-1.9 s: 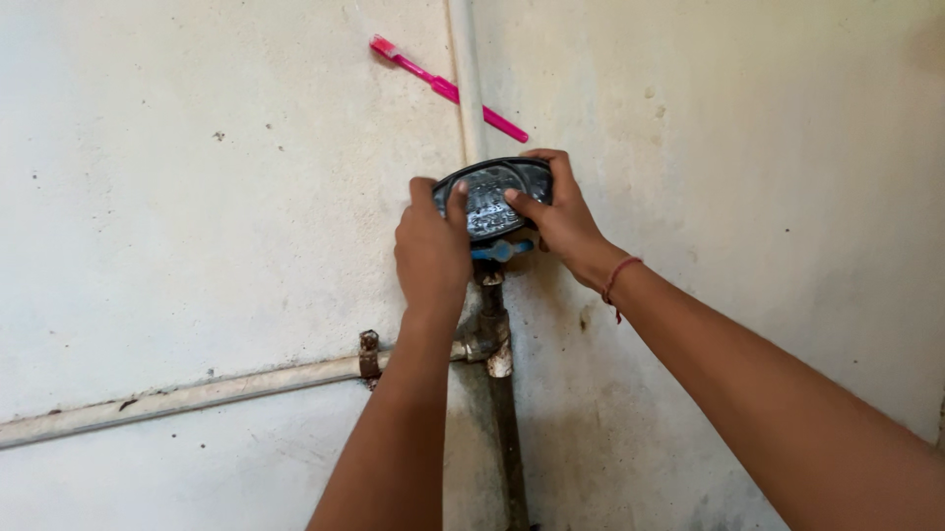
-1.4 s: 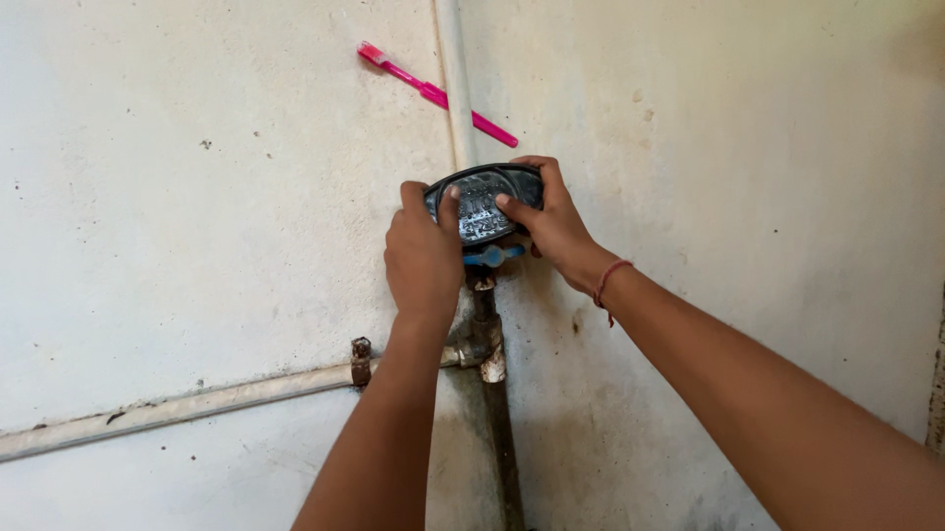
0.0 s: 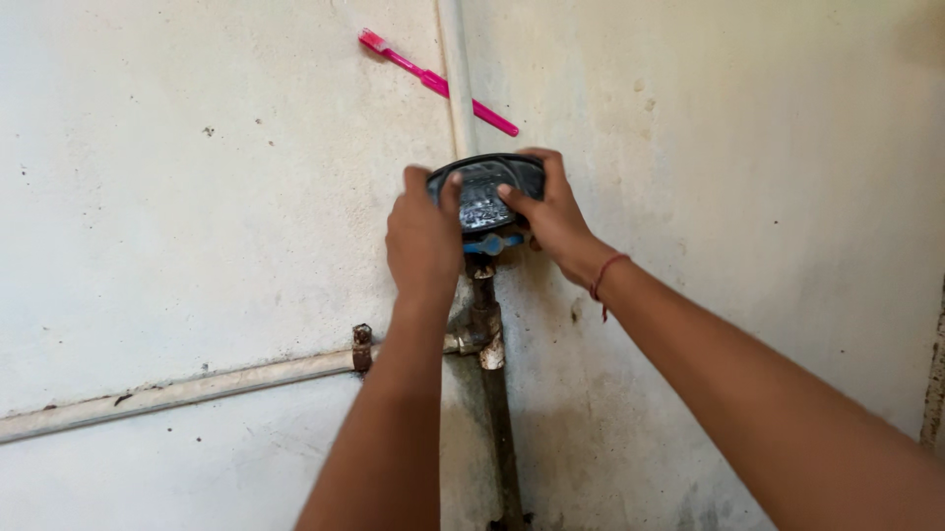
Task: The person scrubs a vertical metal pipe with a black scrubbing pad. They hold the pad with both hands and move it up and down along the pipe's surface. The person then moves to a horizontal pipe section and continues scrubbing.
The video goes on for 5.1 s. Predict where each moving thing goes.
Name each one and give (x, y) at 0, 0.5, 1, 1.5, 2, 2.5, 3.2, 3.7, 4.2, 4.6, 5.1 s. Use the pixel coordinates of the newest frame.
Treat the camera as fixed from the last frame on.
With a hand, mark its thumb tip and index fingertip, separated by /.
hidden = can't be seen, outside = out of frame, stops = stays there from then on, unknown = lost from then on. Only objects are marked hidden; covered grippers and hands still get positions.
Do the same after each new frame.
black oval scrub brush: (484, 192) (485, 191) (484, 191) (485, 193) (483, 194) (491, 192) (505, 259) (492, 269) (483, 269) (485, 266) (496, 265)
left hand: (456, 173)/(430, 183) (458, 172)/(432, 182) (456, 170)/(429, 175) (456, 173)/(430, 183) (454, 177)/(431, 188) (463, 171)/(432, 172) (488, 248)/(458, 225) (472, 280)/(443, 247) (462, 286)/(433, 254) (466, 284)/(437, 246) (474, 278)/(444, 246)
right hand: (499, 188)/(520, 159) (502, 189)/(522, 160) (500, 189)/(521, 164) (500, 189)/(520, 159) (500, 191)/(518, 161) (506, 194)/(527, 163) (515, 268)/(535, 233) (509, 286)/(521, 247) (514, 283)/(519, 251) (508, 274)/(516, 238) (518, 273)/(526, 239)

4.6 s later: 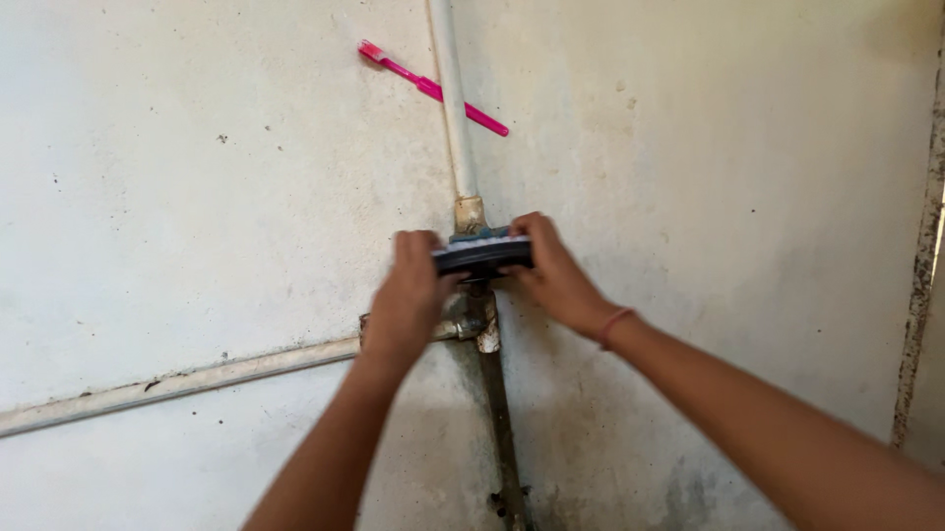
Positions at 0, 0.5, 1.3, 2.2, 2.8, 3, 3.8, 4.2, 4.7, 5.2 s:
black oval scrub brush: (481, 258) (492, 257) (486, 263) (486, 264) (507, 259) (466, 269) (467, 270) (512, 263) (471, 273) (479, 270)
left hand: (465, 274)/(438, 241) (472, 269)/(444, 241) (468, 278)/(435, 249) (469, 278)/(437, 254) (489, 275)/(457, 250) (451, 284)/(418, 258) (446, 289)/(418, 259) (491, 281)/(465, 252) (451, 290)/(423, 258) (460, 285)/(425, 258)
right hand: (503, 265)/(510, 232) (512, 264)/(519, 233) (518, 269)/(521, 234) (519, 270)/(520, 236) (537, 266)/(544, 231) (502, 280)/(506, 241) (500, 281)/(506, 243) (542, 274)/(554, 239) (504, 282)/(510, 246) (506, 278)/(520, 240)

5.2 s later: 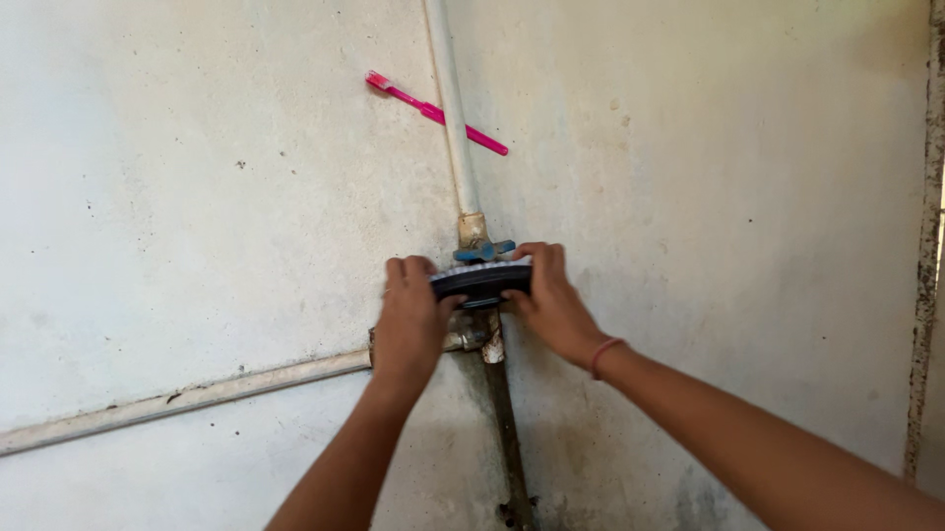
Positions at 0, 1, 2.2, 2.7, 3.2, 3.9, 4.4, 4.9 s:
black oval scrub brush: (480, 283) (487, 296) (486, 330) stops
left hand: (462, 298)/(428, 272) (470, 294)/(441, 285) (467, 328)/(442, 325) (463, 326)/(437, 321) (463, 322)/(438, 321) stops
right hand: (506, 291)/(519, 254) (525, 294)/(529, 265) (514, 319)/(514, 289) (512, 315)/(511, 281) (511, 315)/(513, 286) (512, 313)/(519, 289) stops

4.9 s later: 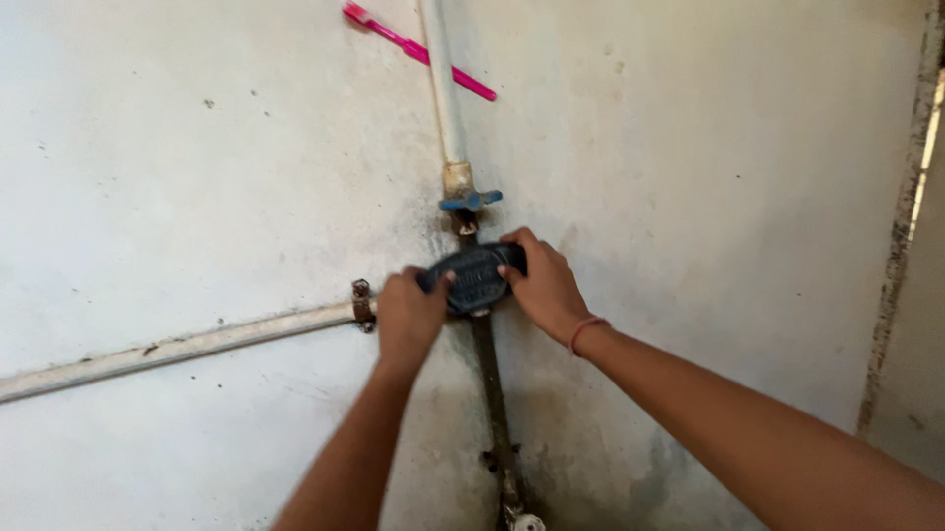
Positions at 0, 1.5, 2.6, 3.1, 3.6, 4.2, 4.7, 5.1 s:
black oval scrub brush: (471, 279) (475, 273) (486, 269) (468, 259) (474, 275) (458, 274) (451, 263) (453, 274)
left hand: (450, 274)/(427, 280) (451, 267)/(422, 266) (467, 266)/(437, 272) (445, 254)/(417, 260) (451, 266)/(426, 277) (436, 267)/(409, 279) (425, 252)/(402, 262) (431, 264)/(405, 275)
right hand: (500, 267)/(507, 244) (497, 270)/(512, 249) (507, 260)/(519, 239) (493, 248)/(504, 223) (501, 255)/(505, 238) (476, 267)/(495, 233) (465, 249)/(491, 221) (472, 259)/(490, 236)

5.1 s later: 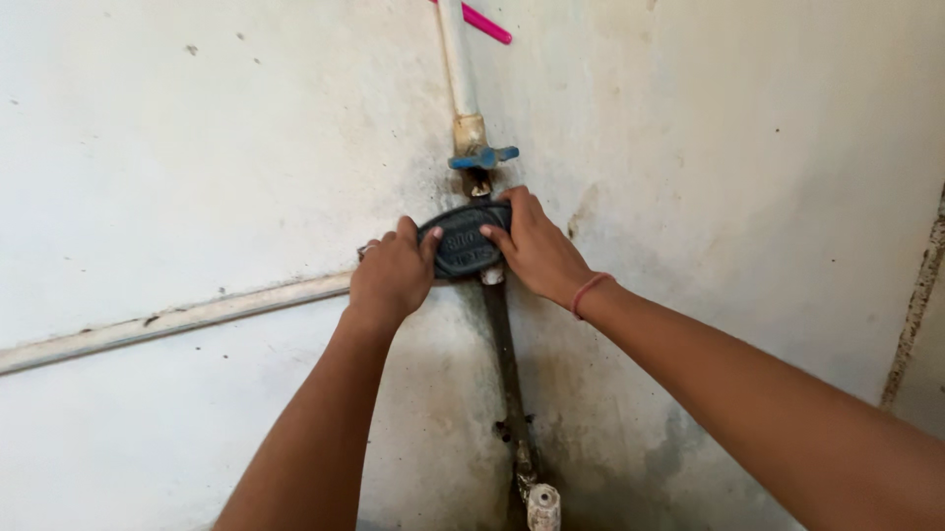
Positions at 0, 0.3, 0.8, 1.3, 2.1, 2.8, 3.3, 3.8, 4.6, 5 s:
black oval scrub brush: (462, 240) (458, 231) (462, 247) (465, 257) (463, 243) (467, 251) (458, 238) (458, 243) (461, 256) (463, 271)
left hand: (438, 230)/(410, 242) (432, 220)/(407, 240) (438, 241)/(415, 251) (441, 250)/(413, 259) (438, 245)/(412, 256) (440, 248)/(413, 260) (429, 229)/(409, 247) (427, 228)/(408, 252) (430, 233)/(409, 248) (445, 246)/(412, 257)
right hand: (482, 224)/(502, 199) (482, 214)/(503, 186) (480, 225)/(499, 201) (486, 235)/(503, 217) (486, 219)/(505, 198) (488, 222)/(505, 204) (485, 216)/(501, 195) (483, 217)/(502, 205) (507, 201)/(505, 220) (511, 215)/(506, 231)

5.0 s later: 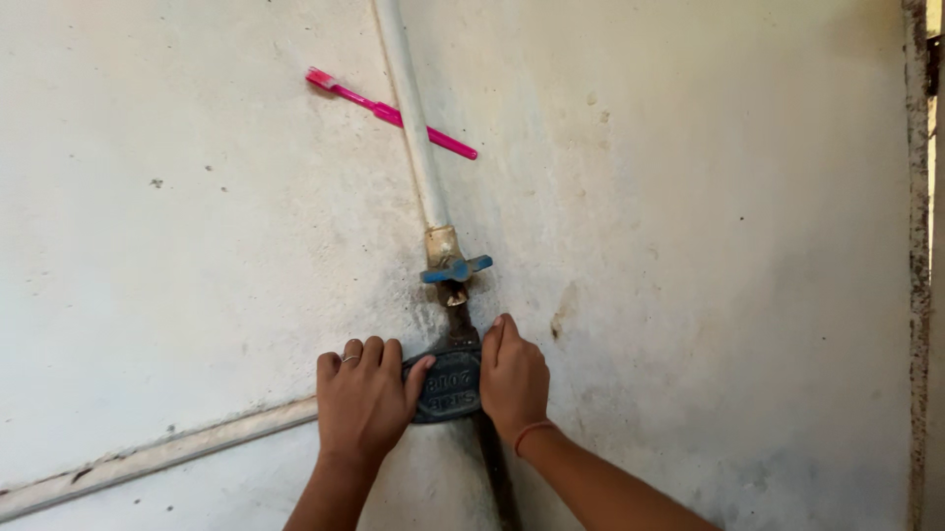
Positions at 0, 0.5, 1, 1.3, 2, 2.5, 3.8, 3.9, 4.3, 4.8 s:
right hand: (495, 320)/(491, 335) (482, 315)/(486, 328) (488, 323)/(486, 346) (487, 318)/(488, 335) (496, 330)/(493, 346) (500, 322)/(497, 344) (503, 332)/(498, 349) (497, 327)/(497, 347) (505, 336)/(497, 356) (499, 320)/(498, 342)

